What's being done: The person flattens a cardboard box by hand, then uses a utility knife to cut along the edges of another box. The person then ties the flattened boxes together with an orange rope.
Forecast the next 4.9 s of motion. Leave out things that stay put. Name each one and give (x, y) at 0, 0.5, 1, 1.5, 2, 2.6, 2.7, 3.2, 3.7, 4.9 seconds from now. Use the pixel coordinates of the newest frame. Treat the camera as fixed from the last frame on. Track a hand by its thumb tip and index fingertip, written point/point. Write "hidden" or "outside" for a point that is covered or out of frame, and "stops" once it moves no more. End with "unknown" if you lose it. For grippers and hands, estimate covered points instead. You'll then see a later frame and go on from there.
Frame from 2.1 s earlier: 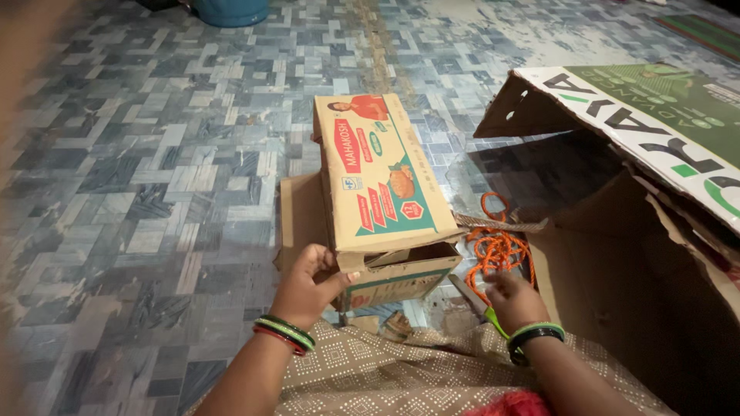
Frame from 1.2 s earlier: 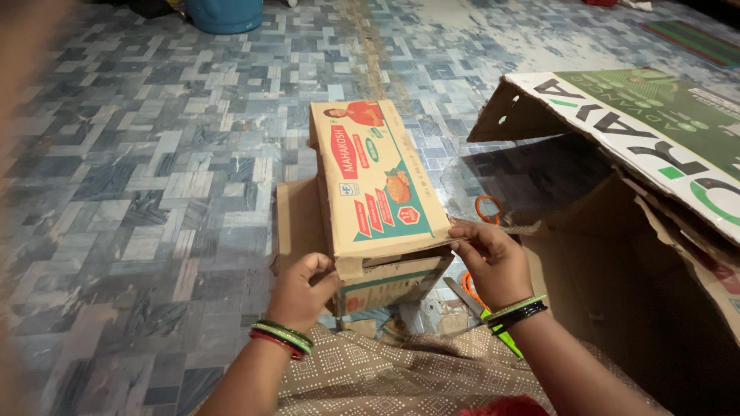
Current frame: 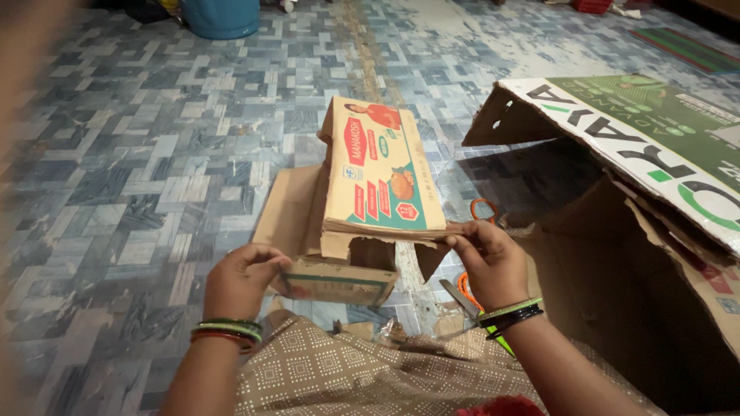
brown Mahakosh cardboard box: (370, 196) (369, 197) (368, 198) (367, 209) (366, 208) (367, 213) (367, 213) (367, 208) (370, 205) (356, 196)
left hand: (280, 262)/(282, 261) (263, 254)/(258, 254) (249, 252)/(247, 249) (224, 264)/(222, 252) (232, 261)/(231, 253) (289, 272)/(272, 276) (303, 285)/(270, 278) (281, 268)/(256, 260) (340, 279)/(304, 242) (277, 295)/(284, 268)
right hand: (451, 240)/(449, 238) (442, 236)/(440, 235) (444, 231)/(443, 227) (438, 233)/(442, 233) (432, 238)/(437, 236) (432, 242)/(436, 241) (430, 243)/(433, 242) (401, 257)/(402, 259) (400, 256)/(401, 254) (401, 268)/(398, 262)

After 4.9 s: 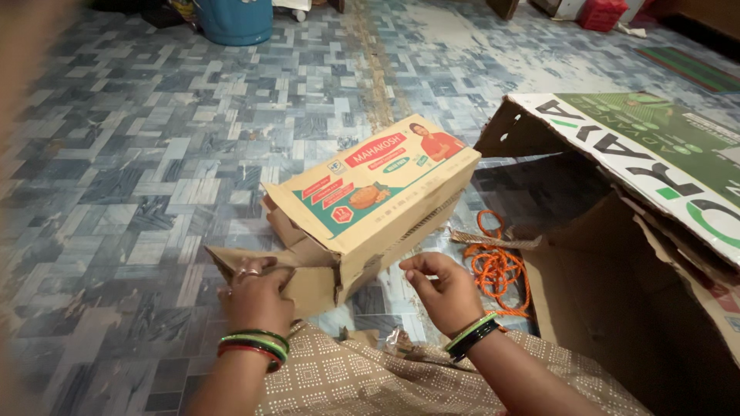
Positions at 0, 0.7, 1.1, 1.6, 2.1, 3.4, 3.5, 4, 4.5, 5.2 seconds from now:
brown Mahakosh cardboard box: (364, 202) (362, 206) (352, 216) (346, 216) (342, 220) (340, 217) (337, 218) (326, 222) stops
left hand: (284, 299)/(292, 272) (263, 302)/(259, 275) (219, 292)/(233, 275) (194, 286)/(182, 268) (276, 257)/(263, 230) (300, 277)/(290, 246) (295, 276)/(285, 246) (268, 266)/(260, 238) (233, 266)/(180, 269) (235, 254)/(228, 272)
right hand: (408, 275)/(405, 269) (417, 256)/(415, 231) (424, 243)/(417, 206) (438, 242)/(431, 206) (448, 236)/(447, 197) (458, 230)/(481, 191) (458, 229)/(482, 192) (457, 245)/(464, 212) (451, 256)/(458, 236) (449, 258)/(451, 250)

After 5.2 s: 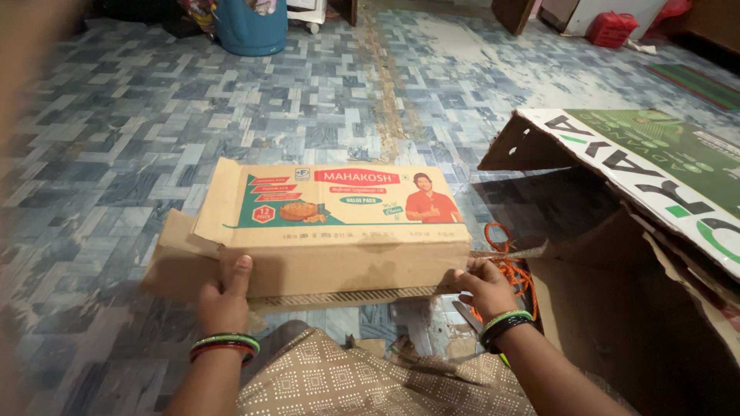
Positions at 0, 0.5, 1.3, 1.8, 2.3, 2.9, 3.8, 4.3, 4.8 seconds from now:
brown Mahakosh cardboard box: (335, 231) (332, 235) (301, 242) (298, 244) (291, 241) (289, 241) (297, 231) (306, 230) (315, 230)
left hand: (248, 259)/(240, 277) (235, 260)/(228, 291) (315, 277)/(297, 250) (377, 360)/(377, 282) (344, 336)/(361, 271) (334, 325)/(354, 273) (326, 300)/(322, 244) (314, 274)/(256, 249) (371, 333)/(359, 265)
right hand: (457, 273)/(460, 265) (471, 255)/(456, 264) (408, 280)/(396, 292) (403, 282)/(394, 300) (423, 303)/(421, 293) (410, 314)/(410, 299) (399, 274)/(392, 251) (422, 261)/(410, 240) (425, 252)/(416, 236)

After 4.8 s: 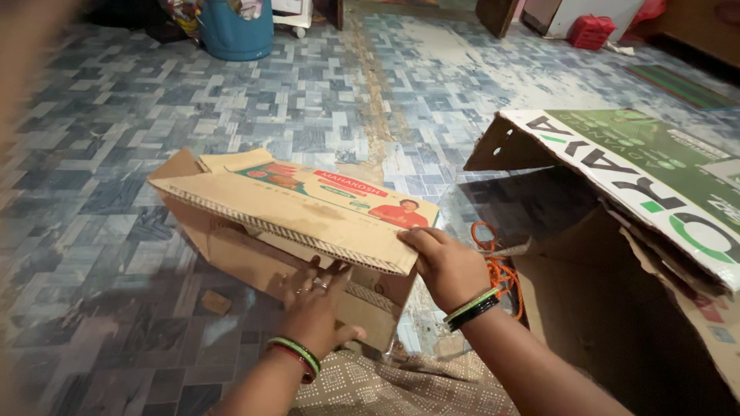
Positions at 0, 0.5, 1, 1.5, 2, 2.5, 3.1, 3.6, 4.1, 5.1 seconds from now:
brown Mahakosh cardboard box: (303, 233) (319, 232) (356, 245) (375, 253) (402, 270) (402, 271) (402, 270) (400, 271) (394, 273) (391, 263)
left hand: (361, 334)/(348, 267) (342, 315)/(346, 281) (313, 311)/(314, 291) (309, 307)/(308, 295) (336, 306)/(319, 286) (340, 306)/(323, 285) (347, 301)/(329, 279) (325, 258)/(238, 255) (297, 284)/(301, 278) (283, 298)/(295, 291)
right hand: (412, 252)/(403, 237) (439, 245)/(429, 225) (471, 231)/(479, 232) (504, 246)/(508, 244) (536, 279)/(546, 276) (534, 288)/(538, 288) (533, 290)/(540, 293) (531, 294)/(532, 292) (529, 290)/(528, 292) (514, 304)/(497, 299)

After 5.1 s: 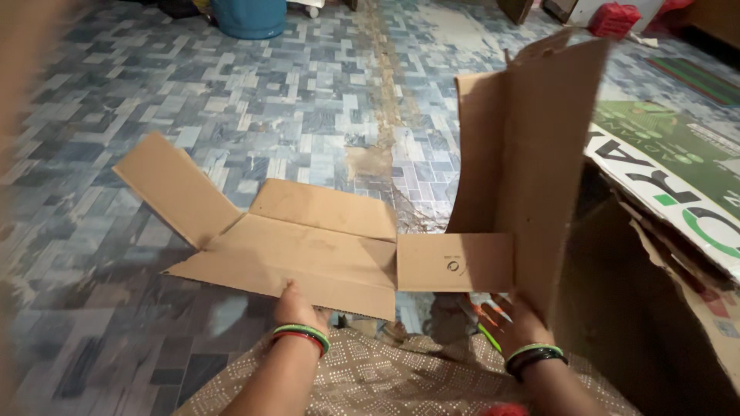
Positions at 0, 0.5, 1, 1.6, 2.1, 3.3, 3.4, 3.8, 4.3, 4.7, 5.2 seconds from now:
left hand: (290, 279)/(302, 272) (290, 276)/(300, 272) (292, 278)/(302, 272) (291, 277)/(300, 270) (262, 277)/(270, 276) (263, 270)/(269, 273) (267, 270)/(266, 278) (293, 266)/(233, 273) (272, 276)/(243, 302) (271, 289)/(257, 290) (316, 278)/(284, 250)
right hand: (521, 295)/(503, 289) (518, 299)/(521, 287) (486, 275)/(547, 250) (496, 278)/(532, 257) (524, 292)/(548, 277) (507, 308)/(521, 305) (506, 307)/(521, 307) (510, 301)/(532, 301) (521, 301)/(536, 300) (527, 304)/(534, 302) (524, 300)/(530, 295)

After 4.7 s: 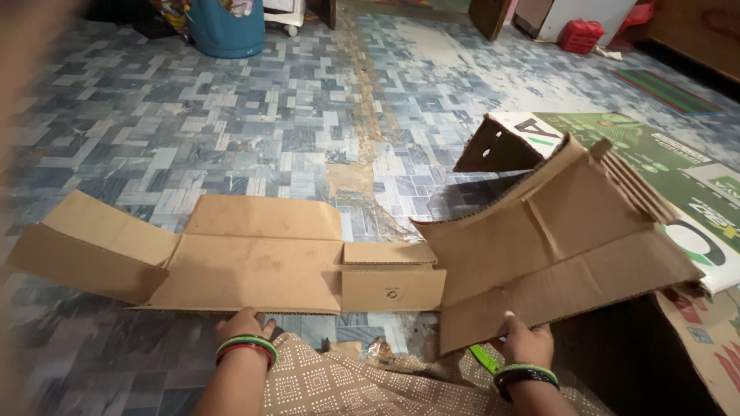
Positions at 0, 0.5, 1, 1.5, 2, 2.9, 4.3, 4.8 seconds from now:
left hand: (255, 309)/(241, 311) (299, 297)/(266, 270) (368, 310)/(350, 266) (376, 305)/(361, 301) (373, 339)/(363, 308) (368, 356)/(373, 283) (379, 347)/(381, 265) (382, 344)/(378, 267)
right hand: (509, 313)/(516, 310) (506, 309)/(511, 304) (495, 313)/(501, 305) (482, 312)/(491, 303) (499, 306)/(505, 304) (482, 306)/(487, 300) (537, 276)/(566, 244) (430, 325)/(426, 306)

